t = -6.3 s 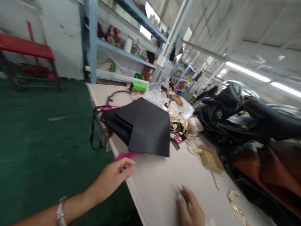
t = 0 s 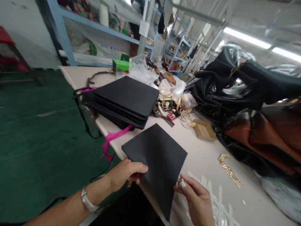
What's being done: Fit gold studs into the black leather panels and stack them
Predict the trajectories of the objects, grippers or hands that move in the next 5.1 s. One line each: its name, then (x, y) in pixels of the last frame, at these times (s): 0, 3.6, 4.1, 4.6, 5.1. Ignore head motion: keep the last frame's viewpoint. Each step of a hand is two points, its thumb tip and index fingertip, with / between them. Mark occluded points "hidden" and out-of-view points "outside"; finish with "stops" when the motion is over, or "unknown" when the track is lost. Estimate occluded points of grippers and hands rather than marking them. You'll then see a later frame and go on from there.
black leather panel: (158, 160) hidden (178, 181) stops
gold stud: hidden hidden hidden (188, 183) (180, 186)
right hand: (181, 182)/(180, 177) (223, 171)/(218, 169) (219, 171)/(217, 170) (192, 180)/(189, 181) (182, 184)/(180, 187)

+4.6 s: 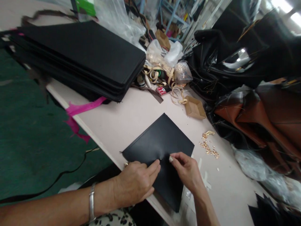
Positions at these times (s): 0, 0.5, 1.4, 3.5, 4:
gold stud: (170, 159) (163, 163) (160, 160) hidden hidden
left hand: (153, 188)/(160, 168) (155, 188)/(160, 167) (147, 175)/(159, 169) (91, 91)/(105, 93) (92, 92)/(103, 92)
right hand: (173, 156)/(171, 157) (163, 160)/(161, 163) (167, 156)/(167, 153) (121, 115)/(129, 125) (124, 84)/(121, 79)

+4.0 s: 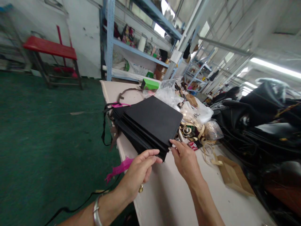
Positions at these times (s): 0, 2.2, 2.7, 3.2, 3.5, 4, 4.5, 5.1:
black leather panel: (154, 118) hidden outside outside outside outside outside outside

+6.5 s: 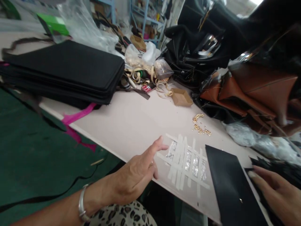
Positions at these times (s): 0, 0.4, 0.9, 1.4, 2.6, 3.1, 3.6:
handful of gold studs: hidden hidden hidden (146, 154) hidden hidden (89, 139)
left hand: (153, 167)/(161, 139) (147, 150)/(151, 132) (150, 149)/(156, 146) (152, 154)/(157, 152) (149, 160)/(158, 154) (130, 156)/(138, 149) (95, 126)/(108, 124)

